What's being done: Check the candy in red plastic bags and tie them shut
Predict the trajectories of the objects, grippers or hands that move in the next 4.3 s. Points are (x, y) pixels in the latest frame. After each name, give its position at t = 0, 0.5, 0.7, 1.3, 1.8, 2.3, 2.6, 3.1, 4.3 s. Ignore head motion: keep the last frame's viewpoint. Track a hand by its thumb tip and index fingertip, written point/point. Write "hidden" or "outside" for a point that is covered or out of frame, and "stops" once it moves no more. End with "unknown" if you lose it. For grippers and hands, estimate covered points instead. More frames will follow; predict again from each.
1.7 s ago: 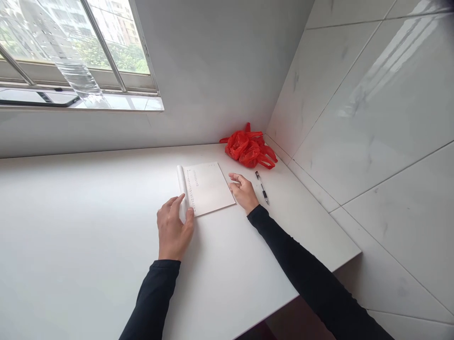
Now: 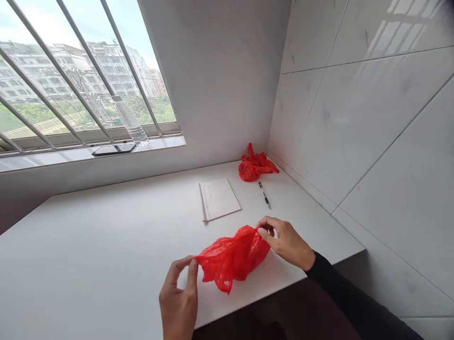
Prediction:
red plastic candy bag: (233, 257) (236, 258) (232, 253) (224, 261) (217, 268) (216, 263) (218, 260) (226, 273) (208, 300)
left hand: (206, 261)/(204, 262) (206, 260)/(207, 261) (210, 262)/(200, 245) unknown
right hand: (256, 234)/(253, 239) (259, 231)/(258, 238) (257, 235)/(254, 220) unknown

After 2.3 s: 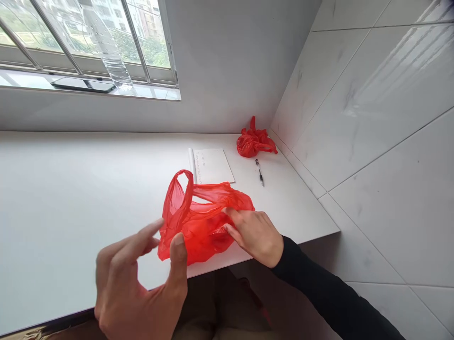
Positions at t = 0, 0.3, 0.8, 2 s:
red plastic candy bag: (204, 225) (205, 224) (214, 235) (197, 257)
left hand: (183, 237)/(160, 218) (195, 228)/(183, 210) (185, 261)/(187, 260) unknown
right hand: (229, 224)/(225, 213) (229, 236)/(228, 241) (231, 221)/(229, 222) (245, 228)/(243, 224)

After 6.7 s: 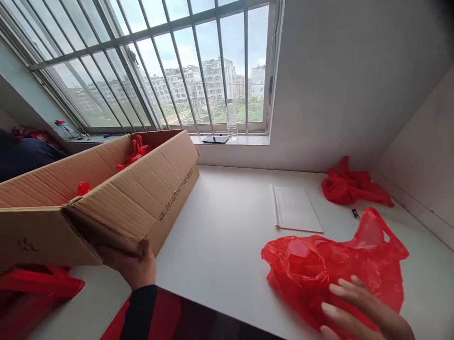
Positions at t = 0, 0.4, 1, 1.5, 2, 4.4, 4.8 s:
red plastic candy bag: hidden (319, 270) (327, 289) (334, 291) (342, 300) (392, 336) outside
large cardboard box: (106, 198) (208, 169) stops
left hand: (154, 235)/(101, 242) (196, 238)/(157, 227) (290, 268)/(274, 260) (307, 287)/(292, 251) (333, 310)/(302, 260) (385, 287)/(358, 269) (338, 261)/(329, 264)

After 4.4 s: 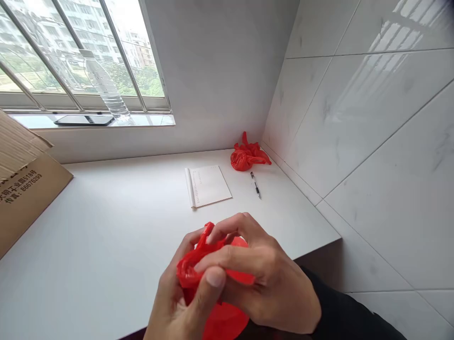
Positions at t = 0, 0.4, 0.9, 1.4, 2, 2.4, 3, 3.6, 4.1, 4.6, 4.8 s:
red plastic candy bag: (220, 293) (218, 303) (208, 309) (219, 310) (197, 268) (194, 247) (192, 240) (143, 249) (131, 216) (114, 179) (116, 173)
left hand: (215, 253)/(220, 240) (194, 245)/(205, 245) (211, 270)/(198, 275) (185, 279)/(197, 264) (145, 273)/(161, 258) (178, 250)/(170, 225) (196, 246)/(196, 222) (148, 248)/(115, 236) (130, 226)/(128, 213) (134, 197)/(127, 193) (146, 194)/(146, 188)
right hand: (213, 277)/(196, 272) (219, 247)/(213, 245) (221, 307)/(211, 290) (209, 263)/(195, 267) (234, 221)/(233, 226) (218, 230)/(221, 221) (200, 245)/(197, 224) (213, 232)/(210, 228) (214, 232)/(208, 232) (213, 234)/(205, 236) (214, 230)/(206, 231)

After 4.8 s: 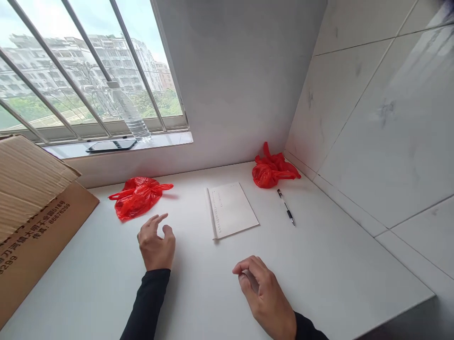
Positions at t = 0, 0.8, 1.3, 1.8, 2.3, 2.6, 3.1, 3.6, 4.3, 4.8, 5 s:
red plastic candy bag: (265, 174) (249, 191) (236, 231) (227, 237) (227, 243) (222, 239) (222, 245) (227, 262) (213, 297) (235, 306) (234, 282)
left hand: (166, 221)/(165, 214) (217, 228)/(219, 213) (222, 232)/(223, 221) (204, 227)/(204, 230) (212, 234)/(214, 230) (199, 231)/(198, 214) (185, 241)/(180, 234) (190, 269)/(165, 245) (160, 302)/(156, 274) outside/(183, 325) (220, 337)/outside
right hand: (245, 274)/(235, 276) (253, 194)/(253, 190) (240, 220)/(234, 214) (242, 216)/(241, 220) (234, 222)/(237, 226) (242, 213)/(240, 211) (261, 227)/(262, 226) (275, 246)/(282, 257) (265, 316)/(245, 309) unknown

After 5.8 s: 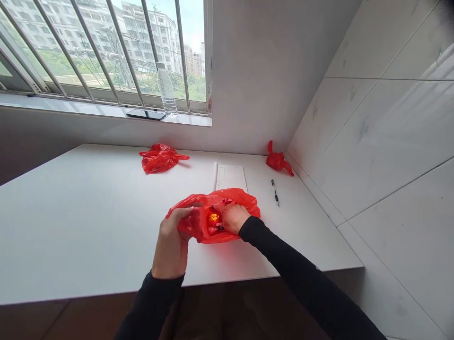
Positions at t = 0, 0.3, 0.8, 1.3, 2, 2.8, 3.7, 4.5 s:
red plastic candy bag: (217, 216) (219, 215) (221, 218) (226, 221) (244, 244) (221, 253) (219, 258) (209, 263)
left hand: (190, 209)/(194, 212) (193, 209)/(200, 202) (199, 211)/(202, 214) (197, 223)/(198, 218) (259, 218)/(258, 196) (224, 222)/(222, 225) (217, 235)/(220, 223) (189, 258)/(188, 229)
right hand: (220, 223)/(216, 210) (235, 210)/(229, 205) (239, 216)/(231, 208) (251, 224)/(249, 214) (260, 199)/(250, 200) (233, 249)/(223, 224) (223, 235)/(221, 225) (227, 226)/(227, 217)

